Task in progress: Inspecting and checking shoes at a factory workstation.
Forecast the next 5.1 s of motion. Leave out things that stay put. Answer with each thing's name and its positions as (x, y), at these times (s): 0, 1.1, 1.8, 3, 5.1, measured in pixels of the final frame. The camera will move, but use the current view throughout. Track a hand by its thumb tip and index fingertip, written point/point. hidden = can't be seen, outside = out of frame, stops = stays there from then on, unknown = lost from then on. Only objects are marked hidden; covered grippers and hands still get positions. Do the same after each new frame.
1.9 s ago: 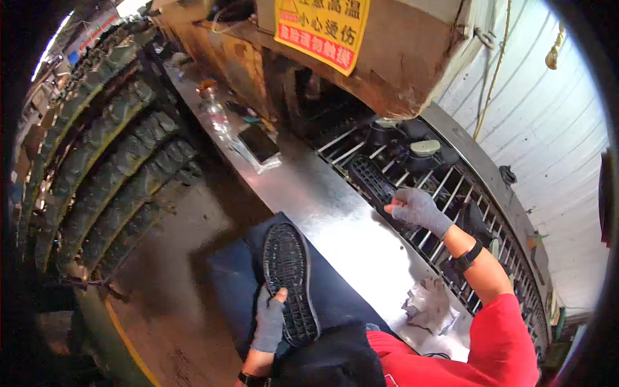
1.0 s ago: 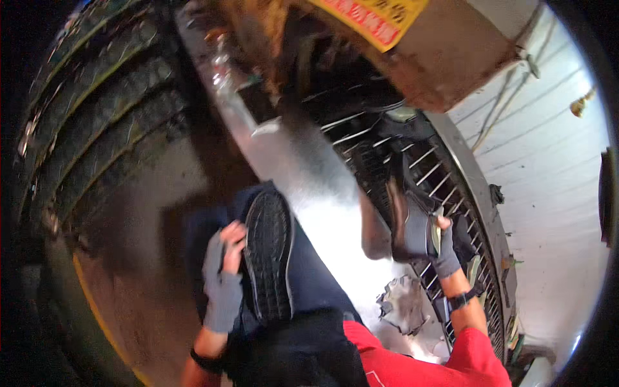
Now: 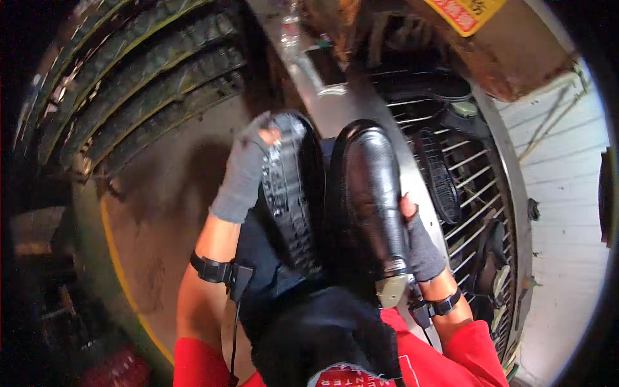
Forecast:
black rubber sole: (292, 192) (255, 167) (273, 206) (318, 217) (292, 182)
black leather boot on last: (369, 203) (284, 238) (276, 275) (364, 238) (284, 147)
left hand: (280, 134)/(288, 121) (269, 261)/(248, 150) (192, 281)/(260, 207) (339, 258)/(284, 198) (289, 192)/(276, 161)
right hand: (406, 191)/(367, 200) (325, 223)/(308, 239) (327, 258)/(305, 220) (410, 225)/(382, 213) (302, 177)/(303, 153)

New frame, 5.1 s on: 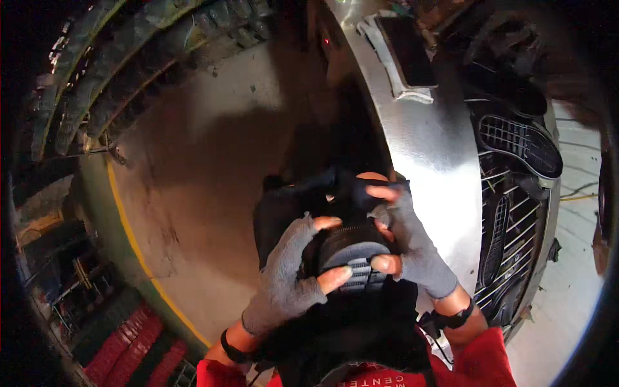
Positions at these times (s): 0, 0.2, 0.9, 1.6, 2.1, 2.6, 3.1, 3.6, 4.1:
black rubber sole: (354, 261) (354, 316) (494, 270) hidden hidden hidden hidden hidden hidden
black leather boot on last: (350, 213) (361, 288) (512, 298) (509, 319) stops
black rubber sole: (495, 237) (495, 237) (498, 235) (500, 233) (347, 257) (343, 249) (368, 282) (361, 277) (353, 272)
black leather boot on last: (541, 182) (541, 182) (541, 182) (541, 182) (541, 182) (525, 178) (509, 260) (381, 364) (432, 305)
black rubber sole: (519, 145) (519, 145) (519, 145) (519, 145) (522, 196) (507, 253) stops
left hand: (348, 274)/(333, 218) (346, 328)/(325, 231) (385, 321)/(410, 312) (332, 269)/(338, 242) (345, 264)/(346, 249) (349, 261)/(345, 247) (356, 266)/(340, 232) (359, 364)/(400, 255) (341, 200)/(341, 159)
right hand: (371, 270)/(369, 199) (374, 331)/(358, 246) (514, 299)/(502, 297) (478, 249)/(508, 219) (494, 212)/(505, 208) (555, 179)/(535, 159) (536, 258)/(522, 239) (429, 337)/(388, 296) (465, 293)/(429, 274)

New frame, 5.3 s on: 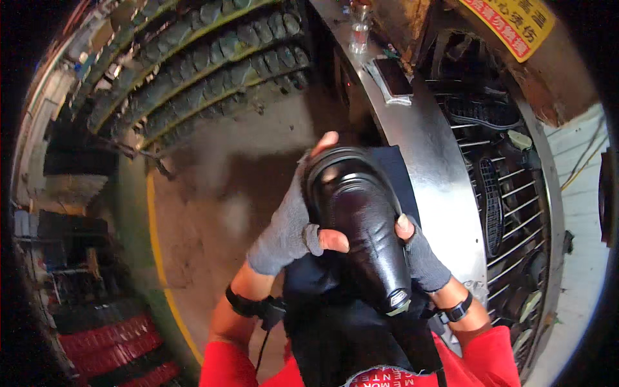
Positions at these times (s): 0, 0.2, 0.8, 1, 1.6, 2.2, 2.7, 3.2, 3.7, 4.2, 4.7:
black rubber sole: (343, 158) (326, 174) (377, 198) (416, 172) (372, 218) (383, 183) (363, 219) (374, 252) (366, 185) (362, 198) (401, 174)
black leather boot on last: (363, 232) (330, 247) (358, 262) (404, 254) (411, 230) (416, 214) (386, 202) (360, 193) (362, 157) (361, 164) (441, 206)
left hand: (349, 240)/(336, 142) (290, 245)/(282, 144) (319, 234)/(341, 174) (395, 246)/(399, 167) (414, 216)/(353, 150) (413, 269)/(366, 182) (346, 255)/(365, 243) (364, 270)/(359, 232) (365, 198)/(351, 168) (356, 228)/(340, 159) (439, 311)/(474, 303)
right hand: (397, 214)/(369, 233) (372, 228)/(373, 255) (420, 253)/(404, 222) (445, 212)/(457, 139) (442, 276)/(422, 221) (423, 293)/(434, 217) (387, 188)/(386, 161) (395, 259)/(389, 222) (379, 195)/(382, 170) (377, 192)/(360, 156) (476, 242)/(457, 231)

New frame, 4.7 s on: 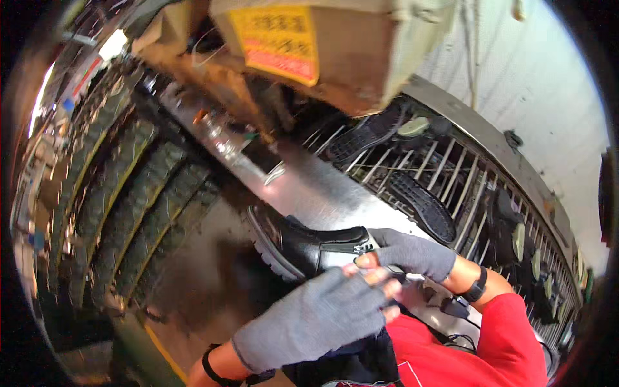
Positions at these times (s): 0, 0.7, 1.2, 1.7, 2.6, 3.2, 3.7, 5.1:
black leather boot on last: (317, 252) hidden hidden hidden (495, 210) stops
black rubber sole: (422, 205) (422, 205) (422, 205) (422, 205) (417, 196) (298, 275) (295, 278) hidden
black leather boot on last: (421, 132) (421, 132) (421, 132) (421, 132) (421, 132) (421, 132) (421, 132) (311, 278)
black rubber sole: (366, 134) (366, 134) (366, 134) (366, 134) (366, 134) (375, 140) (392, 191) (392, 191)
left hand: (359, 325)/(387, 303) (437, 338)/(477, 306) (272, 293)/(267, 285) (271, 297)/(263, 294) (265, 271)/(274, 273) (294, 279)/(293, 269) (298, 286)/(295, 277) (230, 266)/(272, 238)
right hand: (367, 254)/(354, 253) (487, 204)/(503, 189) (488, 207)/(494, 198) unknown

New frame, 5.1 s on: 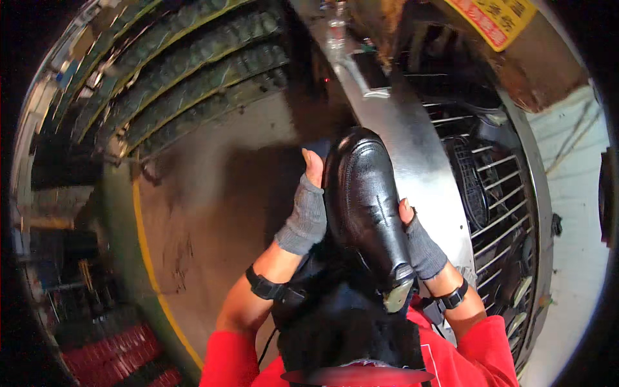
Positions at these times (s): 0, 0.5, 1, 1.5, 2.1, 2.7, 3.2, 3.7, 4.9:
black rubber sole: hidden (334, 181) (321, 131) (325, 141) (302, 185) (400, 153) (308, 146) (336, 193) (346, 217)
black leather boot on last: (368, 213) (414, 196) (352, 203) (351, 212) (317, 231) (410, 210) (354, 174) (378, 201) (332, 169)
left hand: (305, 149)/(360, 148) (314, 124)/(321, 116) (291, 112)/(336, 106) (307, 165)/(338, 126) (250, 237)/(268, 155) (391, 226)/(383, 151) (363, 169)/(311, 119) (376, 237)/(320, 179) (335, 247)/(336, 214)
right hand: (403, 206)/(371, 206) (441, 181)/(402, 190) (391, 190)/(351, 205) (392, 198)/(357, 218) (348, 229)/(343, 191) (386, 205)/(379, 144) (383, 249)/(394, 184) (410, 238)/(408, 197) (370, 240)/(367, 209)

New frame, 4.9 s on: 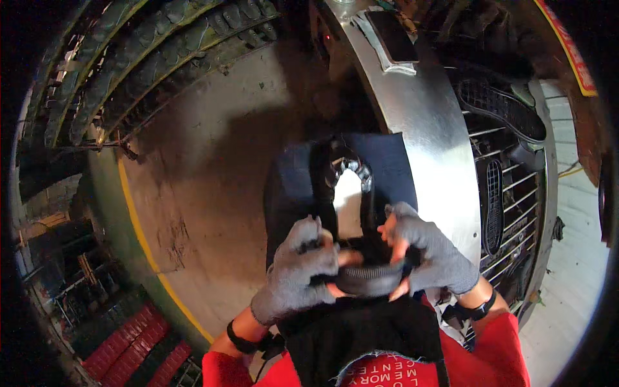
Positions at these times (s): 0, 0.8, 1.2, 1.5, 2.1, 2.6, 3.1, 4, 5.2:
black rubber sole: (369, 279) (350, 197) (429, 335) (496, 217) hidden hidden hidden hidden hidden
black leather boot on last: (350, 198) (345, 151) (476, 294) (510, 245) (529, 298) (529, 298) hidden hidden hidden
black rubber sole: (492, 207) (492, 207) (492, 207) (488, 203) (482, 198) (355, 202) (348, 210) (380, 257) (345, 159)
black leather boot on last: (525, 155) (525, 155) (525, 155) (525, 155) (525, 155) (525, 155) (525, 155) (463, 238) (377, 244)
black rubber sole: (501, 109) (501, 109) (501, 109) (501, 109) (501, 109) (515, 134) (497, 190) stops
left hand: (349, 287)/(352, 253) (344, 226)/(321, 153) (436, 307)/(483, 274) (402, 264)/(432, 242) (353, 210)/(358, 199) (360, 214)/(360, 193) (350, 219)/(348, 203) (429, 182)/(411, 131) (287, 131)/(357, 105)
right hand: (391, 293)/(391, 252) (363, 198)/(350, 144) (493, 214)/(455, 215) (516, 257)/(508, 259) (476, 209)/(499, 191) (492, 164)/(500, 157) (530, 155)/(520, 160) (481, 284)/(457, 232) (415, 220)/(377, 214)

